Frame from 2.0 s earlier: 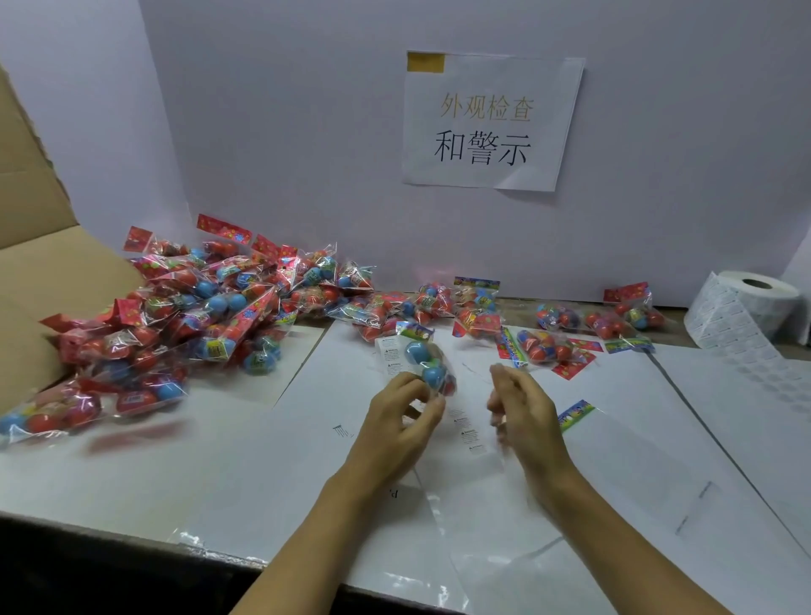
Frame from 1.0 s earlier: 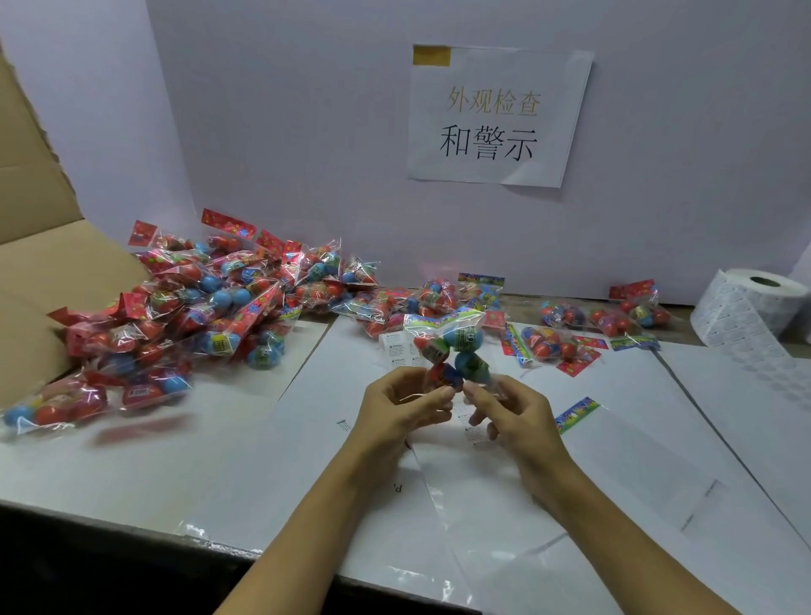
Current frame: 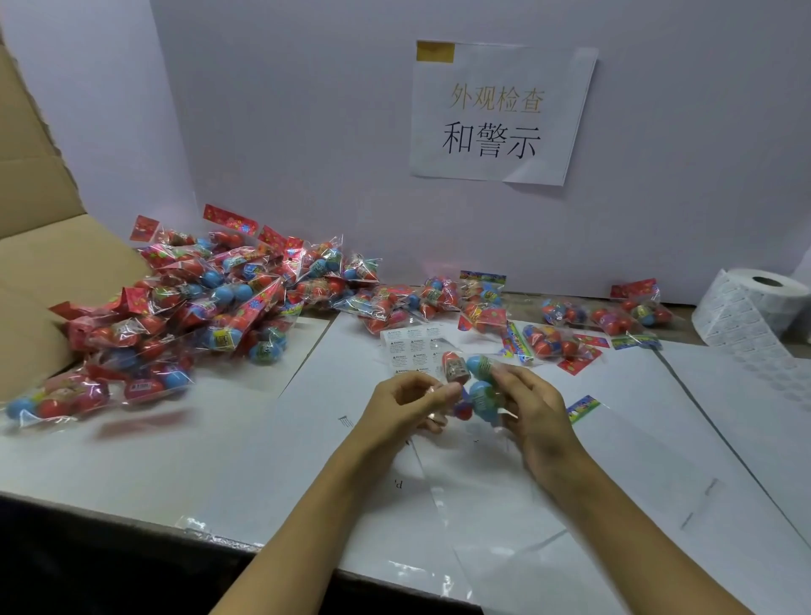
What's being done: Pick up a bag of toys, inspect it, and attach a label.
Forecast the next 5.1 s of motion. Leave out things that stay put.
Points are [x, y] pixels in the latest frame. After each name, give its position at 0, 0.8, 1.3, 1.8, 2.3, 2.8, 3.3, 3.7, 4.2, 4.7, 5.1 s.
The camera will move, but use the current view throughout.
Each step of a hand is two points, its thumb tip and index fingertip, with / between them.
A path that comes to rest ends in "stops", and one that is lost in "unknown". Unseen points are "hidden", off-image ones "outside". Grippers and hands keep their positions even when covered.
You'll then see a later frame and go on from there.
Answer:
clear bag of blue and red toy eggs: [471, 384] [457, 422] [478, 408] [402, 374] [371, 370] stops
strip of backing paper with labels: [464, 450] [464, 450] [464, 450] [464, 450] [479, 448] [479, 435] [463, 439] [460, 449] [461, 450] [465, 442] [472, 460]
small white label: hidden hidden hidden hidden hidden hidden [468, 374] [466, 389] [467, 391] [555, 361] [511, 367]
left hand: [457, 382]/[451, 395] [450, 386]/[434, 363] [456, 401]/[448, 378] [394, 358]/[356, 341] [457, 430]/[444, 414] [458, 400]/[436, 341] [456, 414]/[423, 332] [451, 415]/[427, 338] [445, 421]/[428, 338] [468, 399]/[436, 357] [459, 390]/[441, 401]
right hand: [491, 366]/[476, 368] [463, 394]/[456, 399] [495, 362]/[480, 382] [526, 349]/[490, 368] [479, 393]/[489, 371] [498, 377]/[508, 375] [476, 399]/[470, 389] [456, 412]/[459, 402] [462, 409]/[464, 408] [558, 356]/[559, 360] [513, 365]/[517, 367]

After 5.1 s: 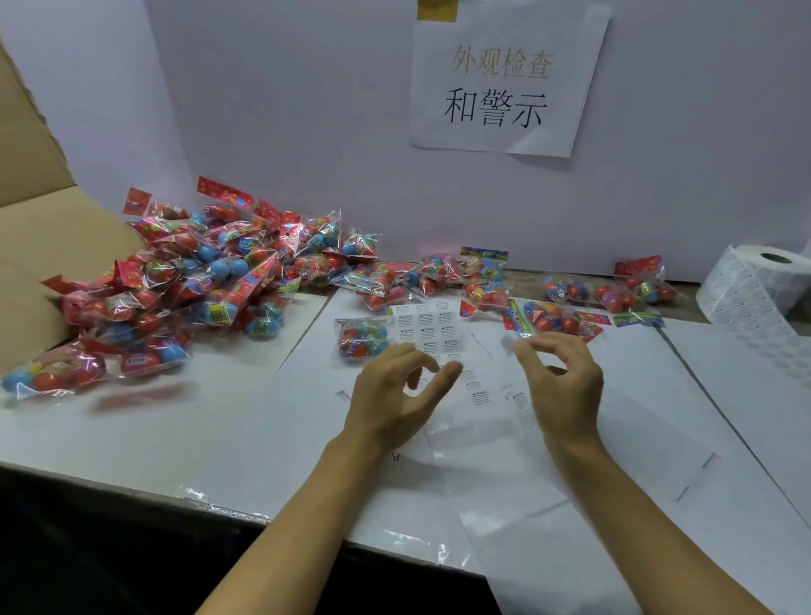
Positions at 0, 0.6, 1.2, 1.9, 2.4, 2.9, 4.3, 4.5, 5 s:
clear bag of blue and red toy eggs: [362, 340] [362, 340] [362, 340] [405, 312] [468, 380] [457, 385] [440, 341] stops
small white label: [511, 342] [466, 360] [467, 354] hidden hidden hidden [481, 355] [469, 365] [463, 368]
left hand: [457, 364]/[439, 376] [473, 389]/[462, 350] [463, 375]/[447, 345] [409, 346]/[411, 331] [460, 362]/[419, 311] [445, 365]/[433, 370] [451, 369]/[451, 322] [462, 376]/[461, 332] [464, 376]/[464, 333]
right hand: [512, 341]/[516, 342] [460, 370]/[472, 348] [481, 353]/[473, 348] [480, 351]/[504, 318] [487, 355]/[551, 305] [466, 365]/[543, 297] [477, 353]/[521, 310] [467, 362]/[508, 312] [464, 366]/[505, 314]

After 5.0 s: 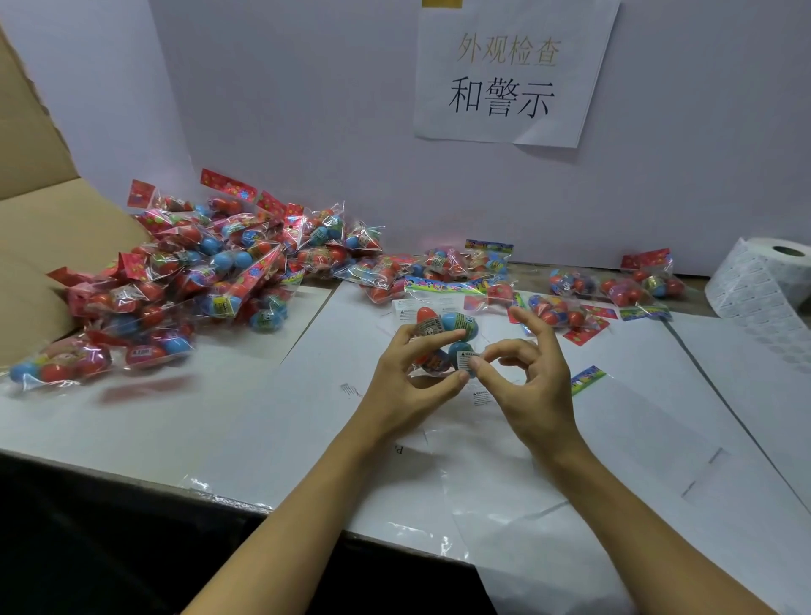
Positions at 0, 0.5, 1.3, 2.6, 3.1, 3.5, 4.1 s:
clear bag of blue and red toy eggs: [445, 334] [446, 334] [444, 330] [439, 324] [448, 328] [459, 372] [471, 375]
small white label: [468, 361] [466, 362] [465, 356] [461, 353] [467, 358] [478, 401] [488, 407]
left hand: [468, 369]/[468, 326] [462, 363]/[468, 327] [457, 351]/[462, 321] [458, 352]/[455, 314] [460, 360]/[421, 280] [456, 358]/[432, 315] [465, 364]/[464, 349]
right hand: [468, 359]/[510, 306] [468, 358]/[510, 306] [486, 346]/[530, 302] [472, 353]/[518, 303] [499, 338]/[515, 312] [478, 341]/[467, 351] [477, 347]/[470, 355]

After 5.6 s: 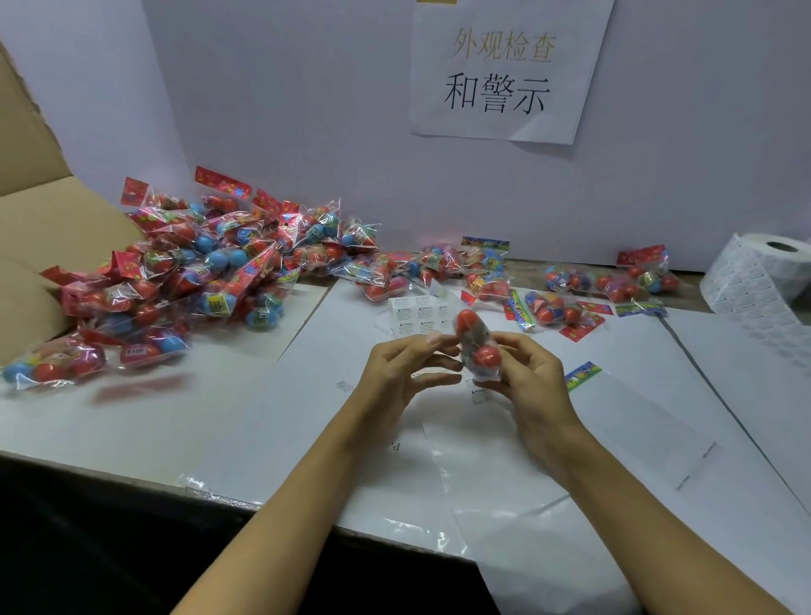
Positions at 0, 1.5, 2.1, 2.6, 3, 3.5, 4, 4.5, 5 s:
clear bag of red toy eggs: [546, 309] [546, 309] [536, 308] [486, 323] [456, 364] [445, 379] [450, 374] [456, 373] [451, 336]
left hand: [438, 329]/[462, 336] [478, 393]/[476, 383] [426, 352]/[429, 346] [423, 331]/[415, 306] [443, 346]/[434, 328] [445, 354]/[445, 336] [451, 349]/[440, 343] [455, 357]/[455, 364] [441, 347]/[443, 332]
right hand: [484, 342]/[483, 332] [736, 413]/[725, 419] [516, 326]/[535, 304] [505, 316]/[498, 319] [482, 330]/[456, 347] [459, 352]/[449, 366] [461, 350]/[452, 361] [473, 350]/[465, 352] [477, 340]/[474, 323]

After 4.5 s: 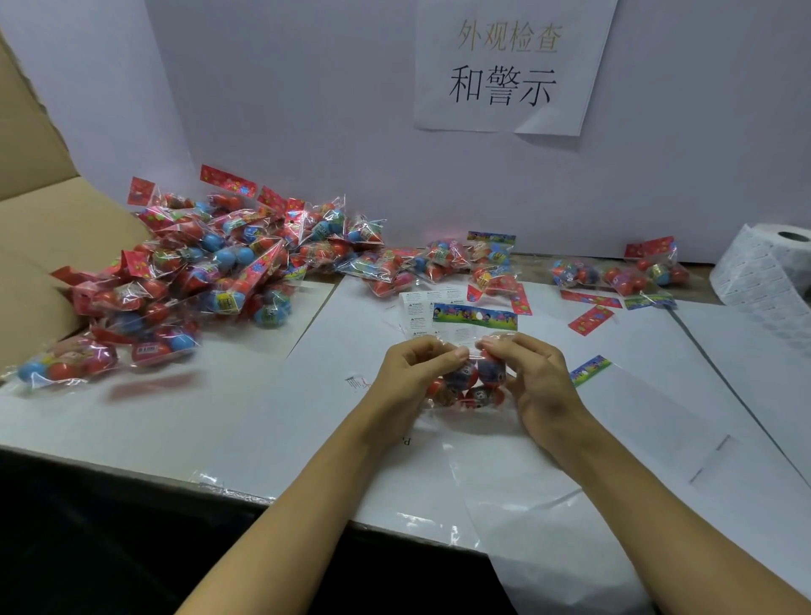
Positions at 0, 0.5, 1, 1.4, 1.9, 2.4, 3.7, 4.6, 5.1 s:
clear bag of red toy eggs: [468, 368] [463, 330] [459, 324] [459, 324] [475, 336] [485, 327] [456, 339] [361, 333] [361, 333]
strip of backing paper with labels: [482, 429] [482, 429] [482, 429] [482, 429] [482, 429] [482, 429] [482, 429] [472, 401] [484, 397]
left hand: [465, 352]/[465, 359] [451, 342]/[452, 327] [443, 326]/[447, 321] [443, 327]/[446, 321] [439, 322]/[462, 335] [433, 326]/[446, 338] [441, 334]/[415, 315] [465, 369]/[440, 335] [475, 370]/[457, 302]
right hand: [483, 345]/[475, 347] [488, 334]/[484, 318] [486, 335]/[483, 319] [486, 334]/[484, 320] [509, 321]/[488, 330] [472, 345]/[484, 315] [500, 320]/[488, 320] [475, 357]/[494, 320] [492, 344]/[506, 333]

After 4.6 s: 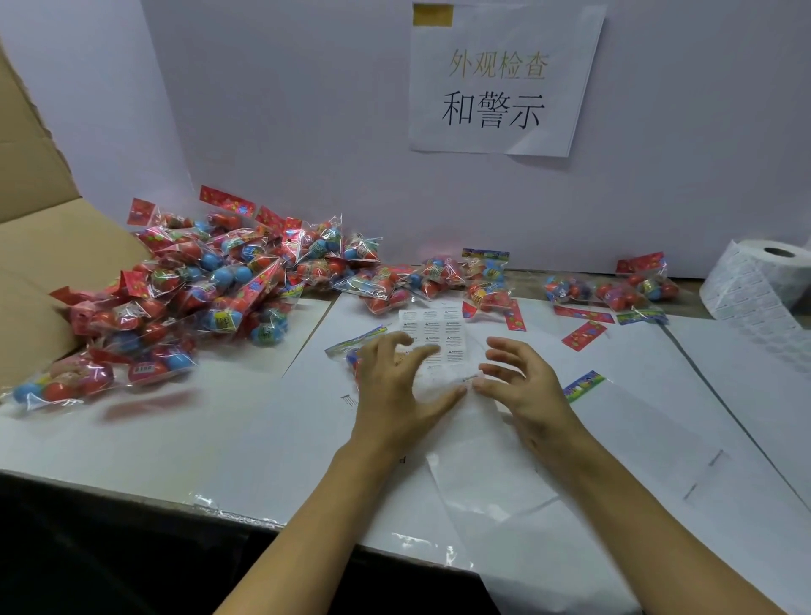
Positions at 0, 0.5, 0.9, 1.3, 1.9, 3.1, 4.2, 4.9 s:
strip of backing paper with labels: [466, 418] [478, 416] [463, 420] [457, 423] [455, 428] [451, 435] [462, 426] [462, 426]
small white label: hidden hidden hidden [468, 369] [461, 387] [460, 396] hidden [468, 368]
left hand: [460, 386]/[435, 353] [469, 388]/[451, 320] [443, 386]/[434, 320] [463, 382]/[425, 313] [463, 392]/[424, 313] [455, 395]/[425, 320] [465, 370]/[479, 372] [450, 357]/[452, 335]
right hand: [470, 374]/[488, 338] [486, 361]/[500, 351] [462, 379]/[465, 364] [462, 381]/[469, 363] [463, 393]/[468, 387] [460, 403]/[468, 402] [465, 374]/[480, 342] [466, 374]/[485, 334]

